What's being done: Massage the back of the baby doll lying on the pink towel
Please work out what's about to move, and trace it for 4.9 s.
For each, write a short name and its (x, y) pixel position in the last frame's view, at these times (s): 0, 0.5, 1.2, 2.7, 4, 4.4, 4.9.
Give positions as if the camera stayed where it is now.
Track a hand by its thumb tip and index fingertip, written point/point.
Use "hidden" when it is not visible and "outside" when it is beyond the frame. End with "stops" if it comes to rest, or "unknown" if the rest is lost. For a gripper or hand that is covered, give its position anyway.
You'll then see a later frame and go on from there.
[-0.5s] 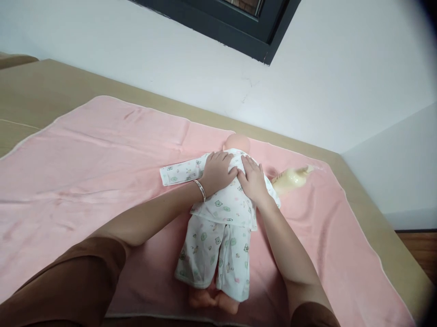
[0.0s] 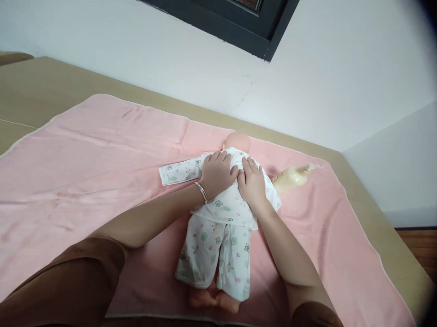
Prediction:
right hand: (241, 171)/(242, 158) (241, 171)/(242, 157) (241, 171)/(242, 158) (240, 171)/(240, 158) (231, 178)/(232, 161) stops

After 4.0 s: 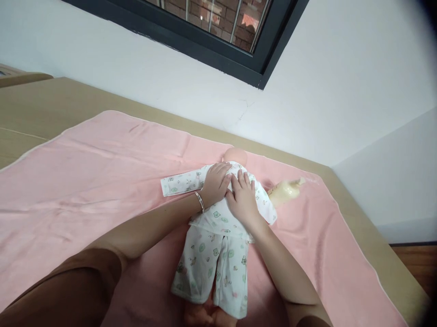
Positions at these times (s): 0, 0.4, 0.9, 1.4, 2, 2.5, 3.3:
left hand: (228, 174)/(233, 167) (227, 174)/(232, 167) (230, 174)/(233, 168) (228, 173)/(232, 169) (236, 193)/(234, 177) (289, 165)/(296, 171) (266, 176)/(277, 188)
right hand: (229, 189)/(230, 174) (228, 190)/(229, 175) (229, 191)/(229, 175) (228, 190)/(229, 175) (290, 184)/(288, 166) (301, 179)/(317, 166) (299, 176)/(290, 183)

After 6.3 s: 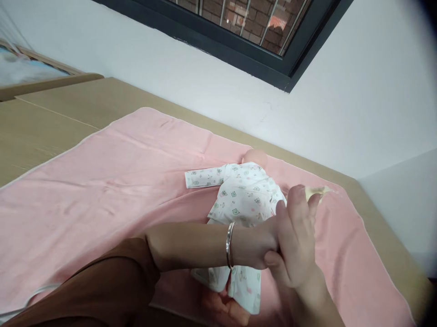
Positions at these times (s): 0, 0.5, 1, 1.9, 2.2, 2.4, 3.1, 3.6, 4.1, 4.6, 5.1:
right hand: (269, 255)/(283, 205) (273, 250)/(292, 198) (270, 198)/(281, 168) (257, 179)/(261, 170) (245, 188)/(247, 172) (253, 180)/(256, 169) (249, 183)/(256, 170) (245, 189)/(245, 172) (252, 182)/(254, 170) (254, 181)/(261, 169) (253, 185)/(260, 175)

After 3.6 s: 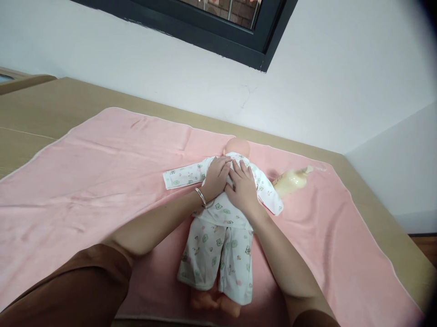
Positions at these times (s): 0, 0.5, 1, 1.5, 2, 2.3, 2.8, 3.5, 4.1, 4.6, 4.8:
left hand: (227, 163)/(233, 162) (232, 169)/(235, 162) (232, 169)/(232, 158) (232, 172)/(236, 169) (232, 174)/(234, 165) (231, 170)/(232, 159) stops
right hand: (228, 183)/(226, 165) (235, 174)/(236, 161) (237, 173)/(244, 159) (236, 177)/(243, 166) (236, 175)/(244, 164) (233, 176)/(239, 162) (236, 177)/(241, 165) (234, 174)/(240, 160) stops

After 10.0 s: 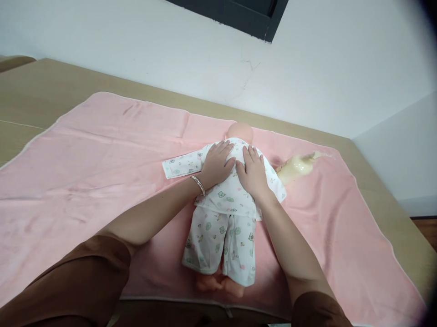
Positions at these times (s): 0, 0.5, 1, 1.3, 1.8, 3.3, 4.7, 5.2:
right hand: (239, 161)/(243, 148) (238, 162)/(242, 148) (229, 173)/(226, 155) (234, 162)/(236, 147) (233, 167)/(235, 151) (228, 174)/(231, 156) (234, 170)/(233, 154) (228, 173)/(229, 156)

